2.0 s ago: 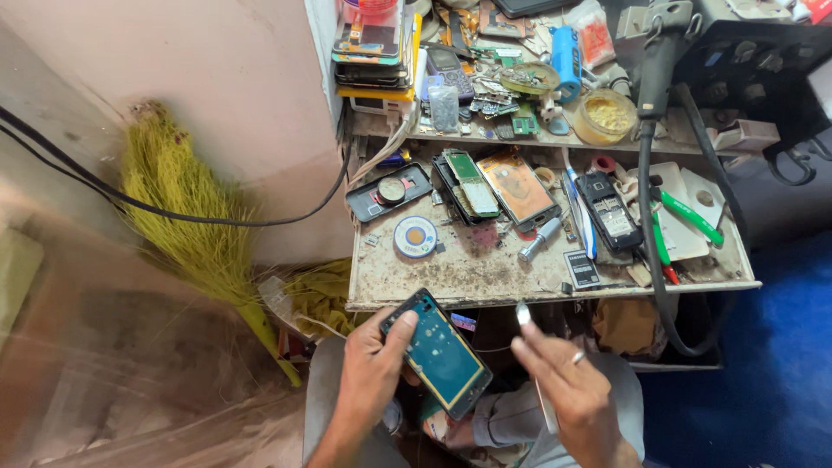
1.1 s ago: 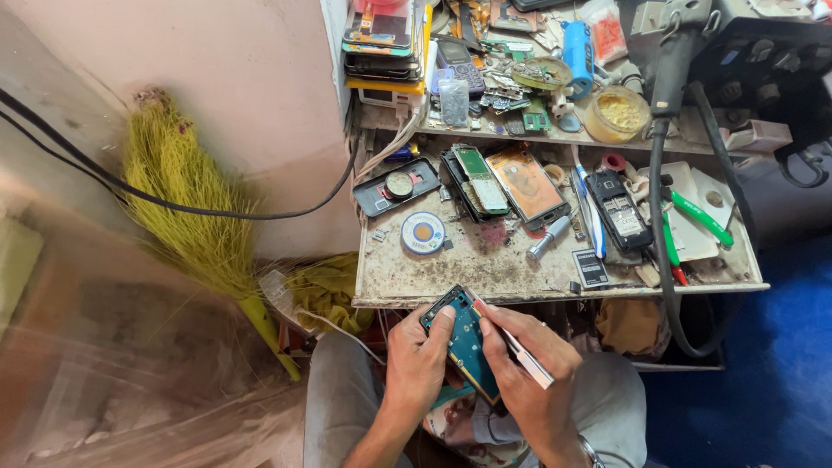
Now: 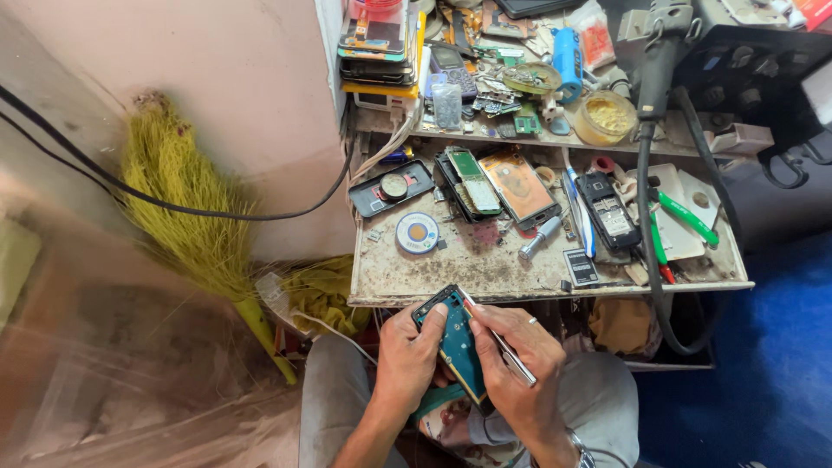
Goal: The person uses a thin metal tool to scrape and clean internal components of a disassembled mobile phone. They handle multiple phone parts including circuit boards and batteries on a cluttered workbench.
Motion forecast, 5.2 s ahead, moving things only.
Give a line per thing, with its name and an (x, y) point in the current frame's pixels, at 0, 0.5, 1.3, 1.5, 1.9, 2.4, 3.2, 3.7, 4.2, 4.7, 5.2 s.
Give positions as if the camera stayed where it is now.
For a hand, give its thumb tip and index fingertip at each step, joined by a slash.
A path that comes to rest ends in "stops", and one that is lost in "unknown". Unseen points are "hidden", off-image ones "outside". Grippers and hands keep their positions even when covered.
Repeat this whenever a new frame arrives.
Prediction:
thin metal scraping tool: (501, 339) (503, 337) (506, 336) (497, 342) (499, 339) (501, 339) (480, 361) (480, 362) (480, 355) (501, 333) (499, 336)
left hand: (442, 306)/(451, 326) (443, 308)/(453, 325) (450, 315)/(453, 328) (458, 328)/(457, 326) stops
right hand: (476, 323)/(477, 307) (475, 325)/(474, 310) (484, 320)/(481, 304) (475, 325)/(472, 310) (477, 327)/(474, 310) (478, 327)/(476, 309) (461, 341)/(459, 330) (456, 346)/(455, 332) (460, 341)/(459, 326) (471, 322)/(470, 308) (474, 320)/(476, 305)

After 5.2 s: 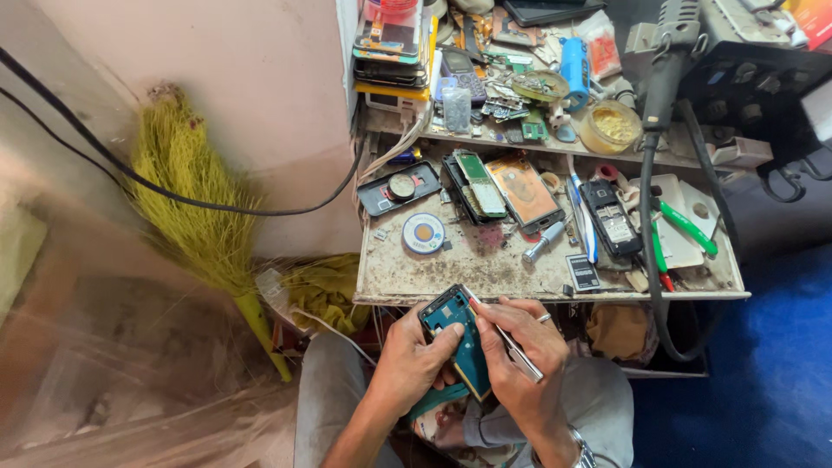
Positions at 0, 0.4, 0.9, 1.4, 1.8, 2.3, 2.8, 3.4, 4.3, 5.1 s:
disassembled black smartphone with teal interior: (463, 346) (462, 340) (464, 339) (463, 338) (465, 338) (464, 337) (463, 337) (467, 335) (513, 361) (511, 340)
thin metal scraping tool: (504, 334) (500, 344) (490, 335) (495, 333) (493, 335) (493, 335) (490, 334) (501, 349) (603, 371) (585, 352)
left hand: (458, 327)/(456, 325) (462, 324)/(460, 323) (462, 322)/(461, 318) (462, 320)/(461, 317) (464, 320)/(463, 317) (463, 321)/(463, 317) (464, 319)/(465, 316) (461, 321)/(463, 317) (508, 407)/(512, 361) (493, 384)/(487, 371)
right hand: (480, 318)/(481, 304) (479, 323)/(482, 306) (471, 319)/(474, 302) (473, 315)/(474, 297) (474, 319)/(476, 300) (473, 320)/(475, 301) (474, 318)/(476, 302) (484, 328)/(485, 313) (600, 365)/(579, 335) (547, 357)/(560, 323)

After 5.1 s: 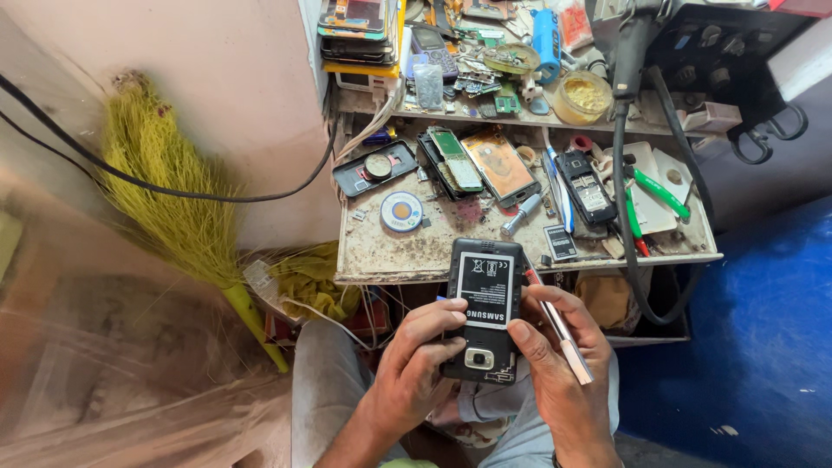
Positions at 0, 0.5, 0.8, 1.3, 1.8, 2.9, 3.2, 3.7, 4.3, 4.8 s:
disassembled black smartphone with teal interior: (484, 312) (476, 314) (474, 313) (479, 326) (460, 321) stops
thin metal scraping tool: (556, 320) (540, 317) (539, 317) (548, 325) (525, 319) (482, 318) (472, 319) (488, 321) stops
left hand: (468, 355)/(459, 341) (460, 357)/(459, 339) (459, 358)/(457, 337) (482, 306)/(478, 284) (456, 308)/(442, 293) stops
right hand: (520, 327)/(532, 294) (516, 322)/(519, 289) (512, 321)/(516, 290) (502, 313)/(510, 289) (512, 298)/(510, 275) (465, 298)/(464, 278) (458, 302)/(459, 281) (470, 304)/(471, 284) stops

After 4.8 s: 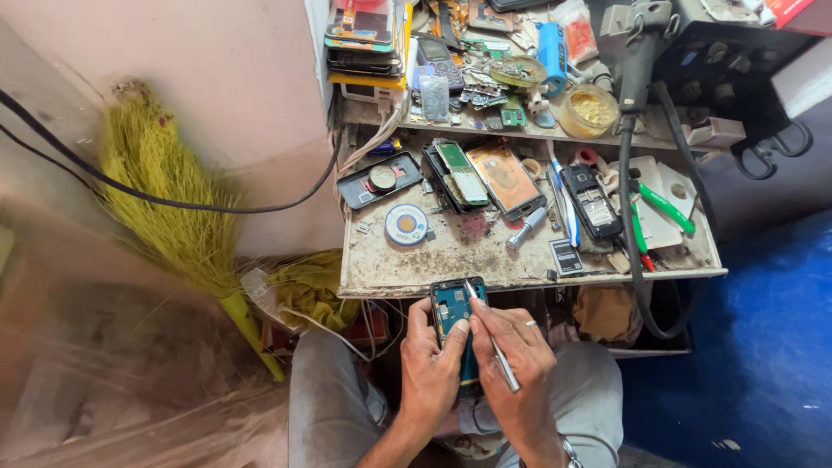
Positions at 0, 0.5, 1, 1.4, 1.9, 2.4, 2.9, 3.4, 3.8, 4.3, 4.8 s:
thin metal scraping tool: (493, 337) (494, 335) (488, 337) (503, 334) (511, 335) (505, 338) (511, 339) (510, 339) (477, 337) stops
right hand: (477, 324)/(478, 300) (479, 323)/(481, 298) (473, 324)/(475, 299) (489, 317)/(490, 297) (495, 315)/(495, 296) (489, 321)/(491, 299) (494, 320)/(497, 299) (494, 319)/(497, 300) (462, 321)/(463, 302) (464, 319)/(465, 298) (466, 318)/(468, 296)

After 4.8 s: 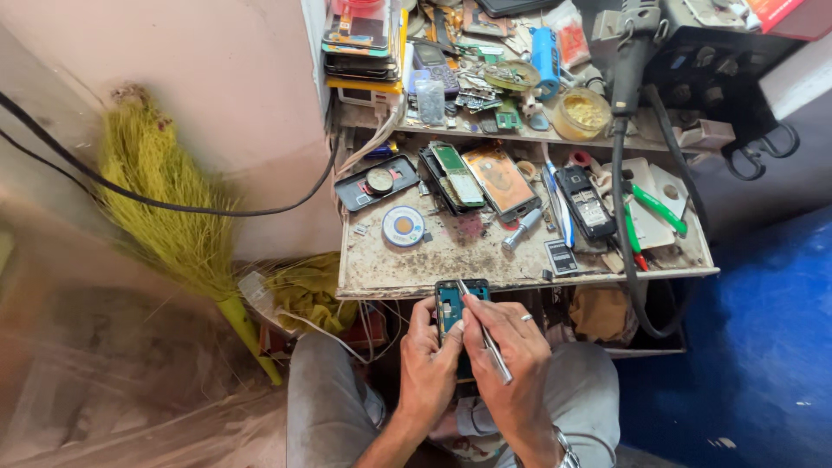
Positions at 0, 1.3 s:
thin metal scraping tool: (485, 333) (527, 342)
right hand: (469, 317)/(471, 296) (519, 325)/(509, 303)

